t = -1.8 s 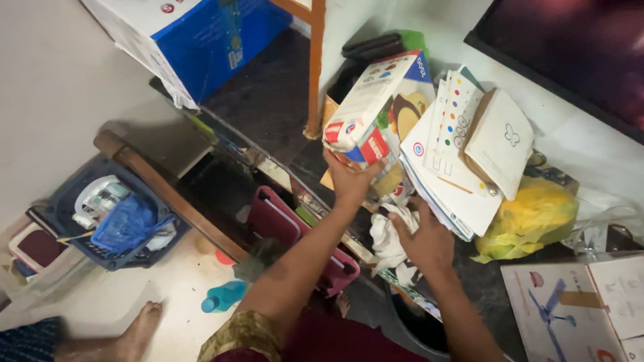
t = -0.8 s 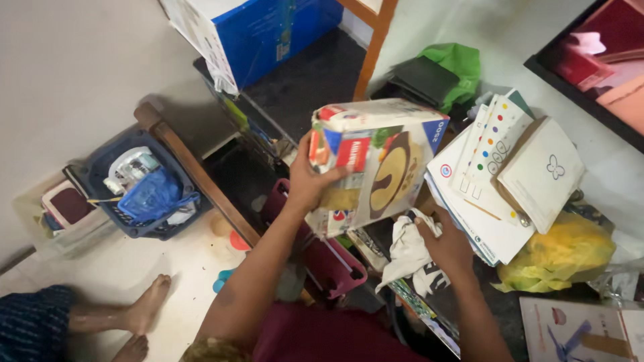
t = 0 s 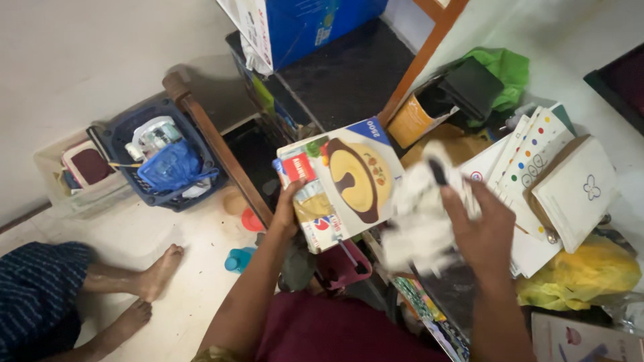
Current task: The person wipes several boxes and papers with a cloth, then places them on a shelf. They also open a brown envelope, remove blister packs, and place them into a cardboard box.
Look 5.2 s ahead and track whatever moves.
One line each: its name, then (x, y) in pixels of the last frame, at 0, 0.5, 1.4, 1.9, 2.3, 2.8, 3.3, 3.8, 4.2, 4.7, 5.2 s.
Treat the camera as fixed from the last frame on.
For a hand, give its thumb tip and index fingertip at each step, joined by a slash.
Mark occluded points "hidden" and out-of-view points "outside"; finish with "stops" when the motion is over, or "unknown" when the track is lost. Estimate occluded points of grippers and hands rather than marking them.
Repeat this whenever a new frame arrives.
printed casserole box: (340, 183) (357, 181) (361, 174) (381, 152) (388, 160) (378, 164) (344, 176) (345, 161) (361, 163) (349, 163) (359, 161)
white cloth with black print: (428, 213) (319, 151) (431, 164) (347, 134) (348, 128) (430, 146) (410, 171) (396, 186) (317, 171) (388, 163) (331, 197)
left hand: (301, 182)/(305, 174) (308, 187)/(305, 170) (332, 181)/(306, 136) (324, 188)/(313, 138) (340, 191)/(335, 148) (323, 187)/(328, 146) (294, 151)/(315, 153) (316, 175)/(294, 155) (290, 171)/(302, 166) (326, 171)/(295, 163) (317, 180)/(302, 161)
right hand: (446, 192)/(459, 180) (313, 162)/(304, 147) (433, 159)/(446, 134) (352, 160)/(355, 133) (341, 162)/(345, 138) (440, 144)/(451, 129) (417, 183)/(435, 161) (401, 202)/(400, 182) (306, 186)/(306, 164) (382, 161)/(393, 141) (342, 240)/(325, 210)

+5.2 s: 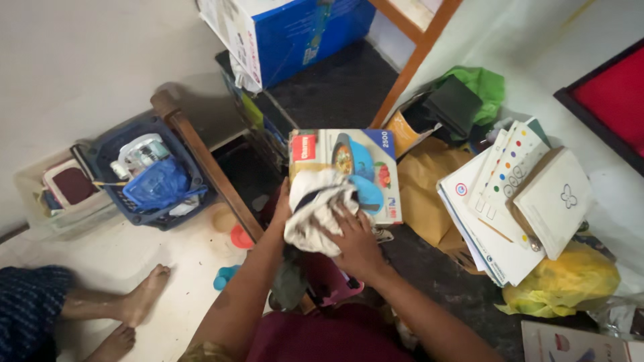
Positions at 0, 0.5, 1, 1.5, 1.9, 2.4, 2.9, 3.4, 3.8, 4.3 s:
printed casserole box: (347, 173) (344, 183) (345, 151) (348, 149) (386, 147) (387, 145) (356, 146) (386, 148) (383, 151) (325, 153)
white cloth with black print: (320, 209) (423, 225) (373, 162) (364, 164) (349, 153) (347, 169) (410, 138) (307, 212) (333, 219) (408, 209)
left hand: (306, 192)/(291, 174) (326, 193)/(304, 175) (336, 196)/(309, 149) (330, 200)/(303, 152) (335, 198)/(309, 150) (344, 182)/(306, 146) (346, 181)/(296, 124) (350, 184)/(348, 127) (348, 185)/(343, 130) (291, 200)/(256, 142)
right hand: (332, 252)/(314, 223) (439, 225)/(460, 200) (376, 146)/(402, 116) (372, 144)/(372, 121) (344, 161)/(355, 137) (354, 161)/(355, 132) (408, 152)/(425, 123) (303, 193)/(301, 182) (306, 211)/(300, 192) (436, 199)/(447, 177)

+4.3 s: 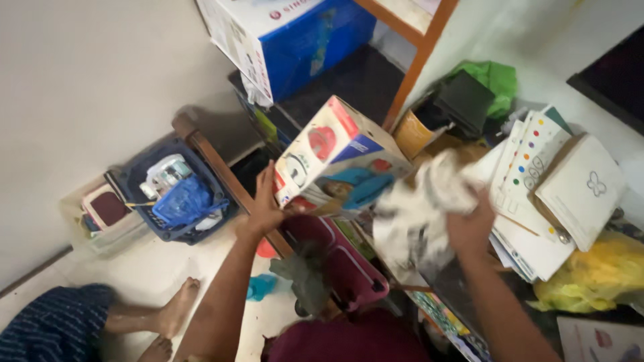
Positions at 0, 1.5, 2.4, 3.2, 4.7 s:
printed casserole box: (337, 163) (352, 190) (325, 174) (343, 111) (366, 56)
white cloth with black print: (423, 213) (417, 167) (418, 174) (414, 183) (414, 183)
left hand: (306, 210)/(271, 157) (307, 206)/(319, 209) (275, 190)/(292, 193) (348, 178)/(335, 142) (404, 99)/(361, 68)
right hand: (451, 202)/(460, 179) (405, 171)/(400, 163) (394, 215)/(390, 180) (349, 137)/(385, 104) (398, 72)/(411, 64)

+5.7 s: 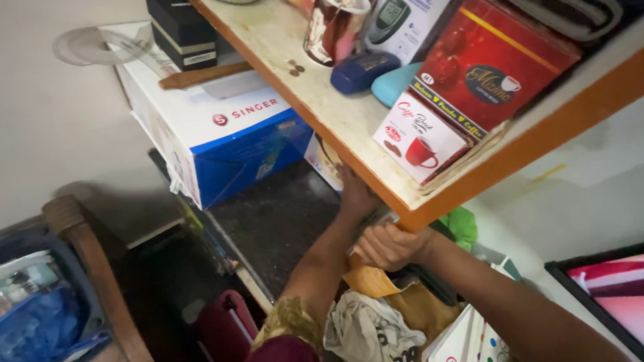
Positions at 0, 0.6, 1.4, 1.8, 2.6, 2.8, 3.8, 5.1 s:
printed casserole box: (327, 163) (361, 196) stops
colorful picture activity cards: (495, 320) (495, 320) (495, 320) (495, 320) (500, 314) (497, 318) (497, 308) (370, 348)
white card stack with butterfly drawing: (546, 356) (546, 356) (546, 356) (546, 356) outside outside outside outside
left hand: (387, 187)/(363, 157) (334, 238)/(327, 217) outside outside/(418, 345) outside/(485, 351) outside/(460, 334) (468, 335)/(460, 317) outside
right hand: (355, 246)/(380, 238) (353, 238)/(381, 237) outside outside outside/(518, 353) outside/(547, 353) outside/(501, 343) outside

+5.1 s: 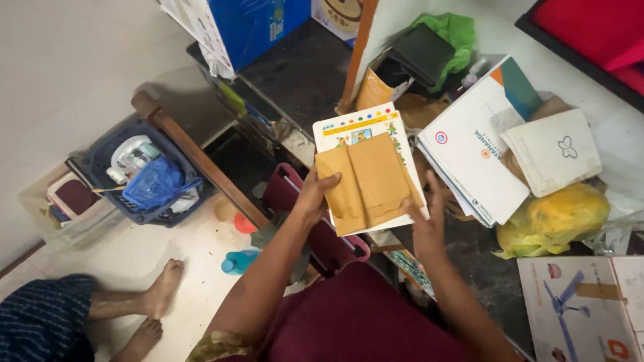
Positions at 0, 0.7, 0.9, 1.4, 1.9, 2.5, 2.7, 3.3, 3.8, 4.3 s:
colorful picture activity cards: (364, 146) (360, 151) (353, 171) (328, 192) (339, 162) (337, 167) (321, 164) (307, 144) (327, 149) (340, 162)
brown paper envelope: (367, 184) (341, 199) (351, 200) (359, 154) (334, 186) (334, 186) (336, 187) (331, 191) (360, 216) (361, 232)
left hand: (340, 176)/(337, 158) (325, 177)/(326, 162) (326, 180)/(327, 170) (316, 192)/(302, 160) (322, 182)/(324, 180) (306, 179)/(313, 182) (285, 174)/(294, 174) (283, 164)/(292, 175) (300, 169)/(304, 179) (305, 172)/(313, 185)
right hand: (411, 202)/(423, 179) (355, 181)/(360, 164) (368, 163)/(372, 160) (380, 163)/(384, 153) (355, 183)/(373, 166) (365, 190)/(365, 180) (410, 166)/(397, 150) (389, 186)/(377, 173) (376, 198)/(364, 193) (347, 235)/(338, 233)

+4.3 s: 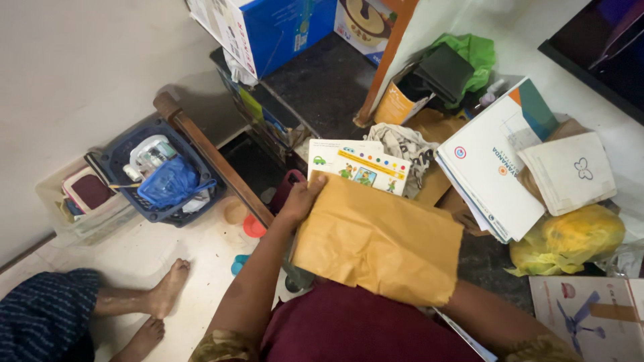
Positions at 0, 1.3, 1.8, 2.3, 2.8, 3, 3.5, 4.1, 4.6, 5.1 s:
colorful picture activity cards: (357, 169) (313, 105) (305, 110) (265, 151) (285, 147) (306, 152) (336, 167) (335, 173) (345, 177) (351, 224)
brown paper envelope: (377, 239) (297, 202) (304, 202) (377, 154) (370, 251) (353, 252) hidden hidden hidden hidden
left hand: (323, 176)/(329, 190) (314, 128)/(337, 122) (274, 156)/(293, 152) (257, 167)/(254, 156) (266, 164)/(250, 141) (285, 164)/(266, 137) (290, 156)/(278, 127) (302, 164)/(263, 132) (286, 154)/(293, 148) (332, 257)/(336, 238)
right hand: (362, 242)/(352, 239) (334, 279)/(315, 267) (354, 270)/(348, 259) (417, 185)/(423, 171) (383, 241)/(374, 234) (365, 180)/(369, 169) (371, 173)/(374, 160) (370, 179)/(369, 168) (387, 171)/(382, 166) (368, 242)/(379, 219)

